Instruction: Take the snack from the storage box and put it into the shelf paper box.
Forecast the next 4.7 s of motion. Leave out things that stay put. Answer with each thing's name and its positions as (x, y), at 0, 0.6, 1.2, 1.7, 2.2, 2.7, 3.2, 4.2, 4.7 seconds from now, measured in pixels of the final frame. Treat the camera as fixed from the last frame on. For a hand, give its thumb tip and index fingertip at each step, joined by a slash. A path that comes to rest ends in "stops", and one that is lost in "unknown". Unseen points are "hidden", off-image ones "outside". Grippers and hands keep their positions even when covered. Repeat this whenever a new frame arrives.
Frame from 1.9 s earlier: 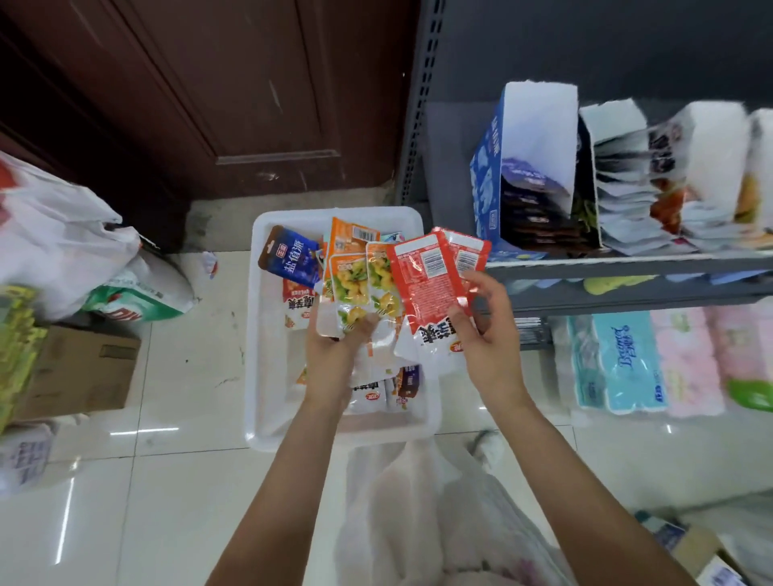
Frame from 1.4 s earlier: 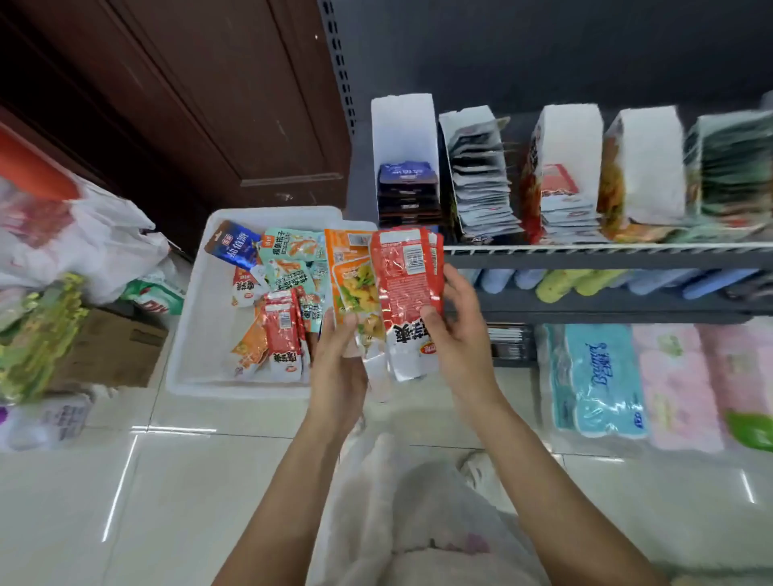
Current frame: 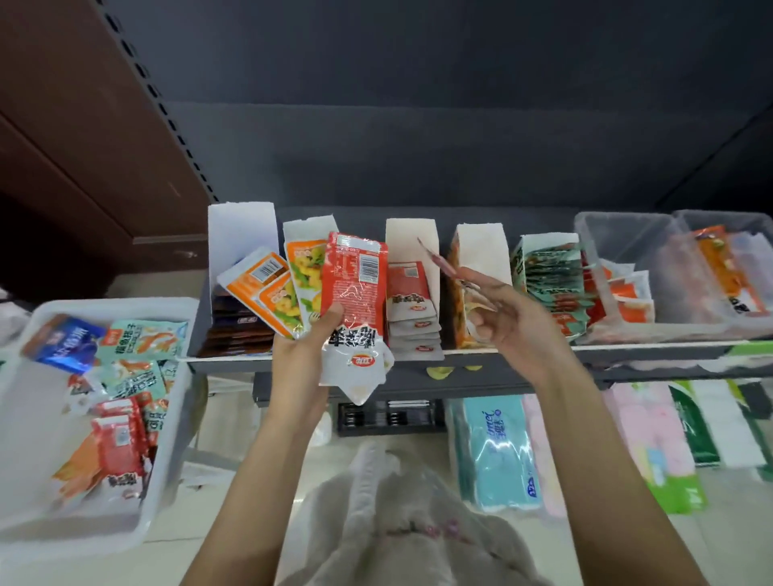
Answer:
red and white snack packet: (457, 275) (408, 279) (408, 279) hidden hidden hidden hidden hidden hidden
red and white snack packet: (355, 309) (366, 302) (468, 261) (419, 276) stops
orange and white snack packet: (309, 278) (316, 268) (334, 297) (356, 308) (420, 285) (493, 309) (498, 301) (498, 301) hidden
orange and white snack packet: (284, 304) (294, 297) (287, 295) (318, 292) (374, 282) (433, 301) (441, 295) (506, 276) (480, 297)
orange and white snack packet: (256, 282) (263, 272) (262, 269) (297, 264) (355, 252) (396, 249) (407, 246) (412, 292) (407, 296)
left hand: (341, 307)/(330, 283) (353, 299)/(339, 278) (327, 306)/(307, 283) (351, 300)/(313, 277) (404, 297)/(380, 270) (434, 290)/(408, 257) (445, 282)/(418, 255) (417, 308)/(400, 271) (413, 309)/(397, 274)
right hand: (476, 291)/(458, 271) (390, 283)/(407, 261) (472, 275)/(450, 278) (423, 263)/(427, 250) (416, 316)/(428, 295) (512, 316)/(508, 304) (501, 321)/(499, 304) (524, 278)/(524, 271) (487, 326)/(473, 291)

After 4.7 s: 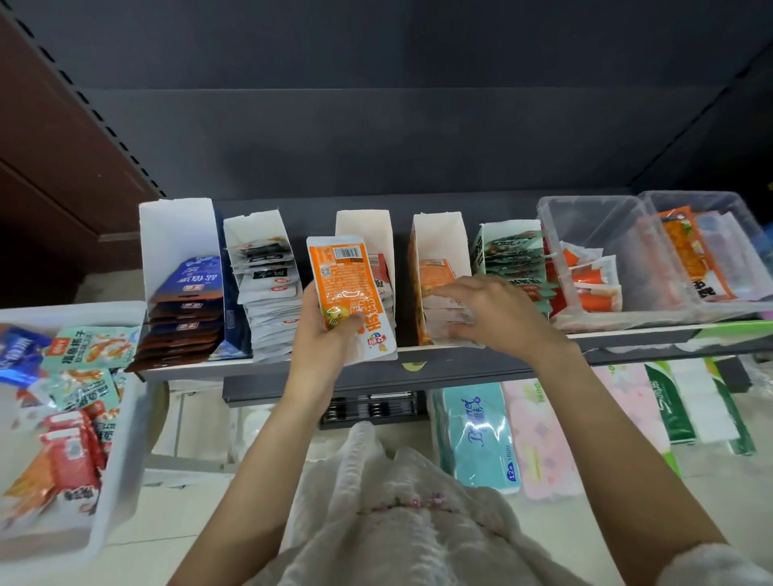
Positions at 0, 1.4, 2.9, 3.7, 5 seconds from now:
orange and white snack packet: (350, 297) (471, 283) (478, 276) (446, 280) hidden
red and white snack packet: (71, 466) (71, 466) (71, 466) (71, 466) (93, 467)
red and white snack packet: hidden hidden hidden (54, 435) outside
orange and white snack packet: hidden hidden hidden (12, 497) outside
left hand: (361, 310)/(342, 273) (425, 261)/(410, 230) (430, 247)/(439, 233) (353, 323)/(355, 321) (70, 466)/(49, 452)
right hand: (444, 323)/(430, 287) (493, 304)/(494, 279) (517, 271)/(523, 268) (425, 340)/(411, 341) (80, 441)/(108, 416)

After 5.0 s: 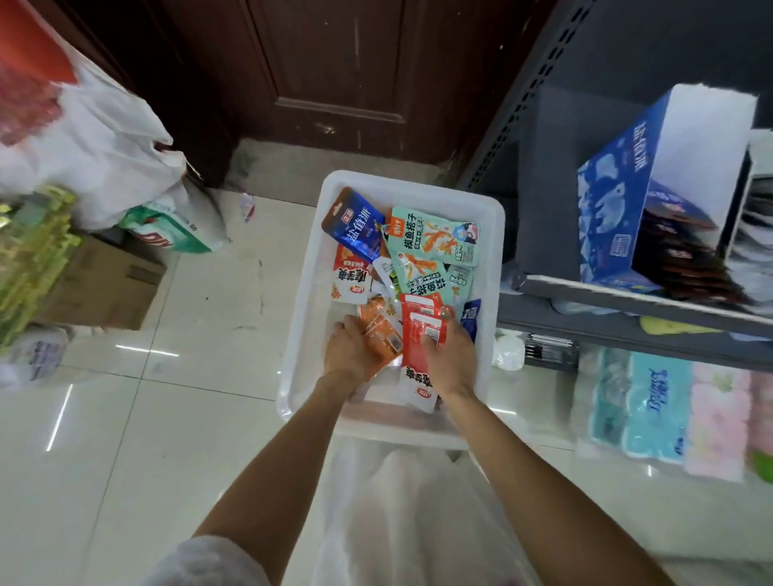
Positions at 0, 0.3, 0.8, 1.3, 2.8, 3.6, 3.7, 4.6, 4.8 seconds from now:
red and white snack packet: (422, 356) (436, 361) (513, 389) outside outside outside outside stops
red and white snack packet: (420, 306) (441, 300) (510, 333) (771, 467) outside outside outside outside outside
orange and white snack packet: (379, 332) (353, 341) (469, 341) (749, 452) outside outside outside outside outside
orange and white snack packet: hidden hidden hidden (700, 412) outside outside outside outside outside
left hand: (388, 347)/(362, 328) (362, 328)/(360, 318) (485, 341)/(472, 303) (681, 413)/(669, 378) outside outside outside outside outside
right hand: (424, 330)/(438, 312) (449, 327)/(456, 318) (535, 339)/(577, 300) outside outside outside outside outside outside

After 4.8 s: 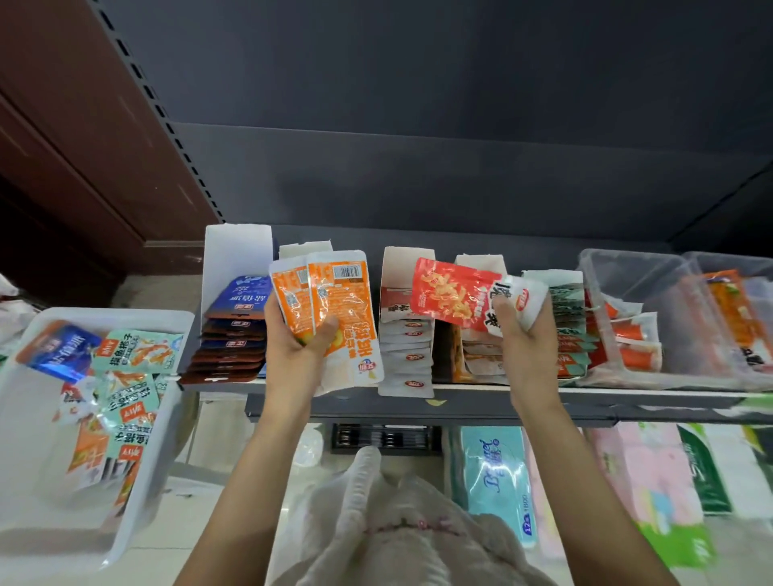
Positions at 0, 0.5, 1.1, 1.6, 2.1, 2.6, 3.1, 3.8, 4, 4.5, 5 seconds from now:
red and white snack packet: (477, 297) (394, 303) (413, 301) stops
orange and white snack packet: (345, 318) (349, 330) (508, 308) (498, 313) (489, 317) hidden hidden hidden hidden hidden hidden
orange and white snack packet: (292, 297) (290, 315) (393, 342) (478, 313) (520, 272) (491, 308) (487, 325) hidden hidden hidden hidden
orange and white snack packet: hidden hidden hidden hidden hidden hidden (84, 483) (36, 451) (43, 447) outside outside
left hand: (335, 313)/(293, 282) (339, 325)/(299, 297) (387, 328)/(385, 302) (469, 314)/(465, 287) (490, 320)/(482, 286) (482, 340)/(485, 301) (312, 397)/(312, 399) (86, 455)/(54, 441) (113, 457)/(78, 432) (21, 485)/(24, 468) outside
right hand: (498, 294)/(509, 281) (408, 333)/(387, 279) (542, 315)/(535, 298) (488, 372)/(494, 305) (541, 284)/(531, 262) (499, 323)/(482, 303) (359, 400)/(347, 400) (97, 459)/(104, 417) (107, 454)/(118, 411) (89, 472)/(80, 418) (28, 448)/(35, 431)

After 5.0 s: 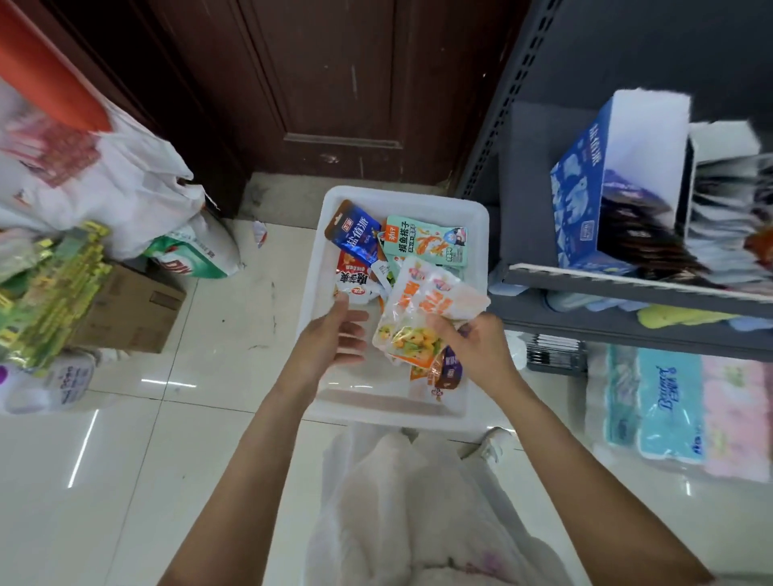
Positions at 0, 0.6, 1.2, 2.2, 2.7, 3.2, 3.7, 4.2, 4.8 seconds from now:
orange and white snack packet: (418, 314) outside outside outside outside outside hidden hidden hidden
orange and white snack packet: (460, 302) (730, 348) outside outside hidden hidden hidden hidden hidden
orange and white snack packet: hidden hidden hidden hidden hidden hidden hidden (392, 319) (363, 338)
left hand: (350, 295)/(374, 316) (719, 387)/(738, 359) outside outside outside outside (385, 339)/(367, 326) (397, 329)/(382, 323) (347, 336)/(349, 344)
right hand: (430, 317)/(427, 302) (770, 380)/outside outside outside outside outside (447, 344)/(432, 315) (416, 346)/(428, 302) (390, 340)/(412, 317)

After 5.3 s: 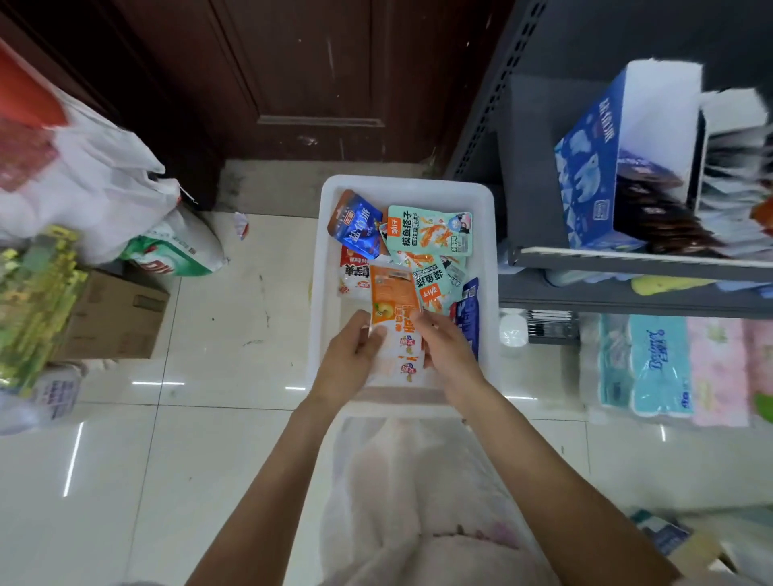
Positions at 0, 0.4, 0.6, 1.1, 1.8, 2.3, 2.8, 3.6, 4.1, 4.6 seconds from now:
orange and white snack packet: (395, 324) (460, 312) (508, 359) (757, 373) outside outside outside hidden hidden hidden
orange and white snack packet: (411, 364) (436, 328) (479, 357) outside outside outside outside outside outside hidden
left hand: (382, 325)/(377, 335) (413, 307)/(397, 265) (479, 350)/(510, 313) (711, 377)/(717, 361) outside outside outside outside (603, 379)/(603, 376) (391, 343)/(363, 314)
right hand: (411, 313)/(409, 314) (461, 315)/(465, 284) (508, 349)/(508, 310) outside outside outside outside outside (694, 376)/(668, 365) (449, 352)/(438, 335)

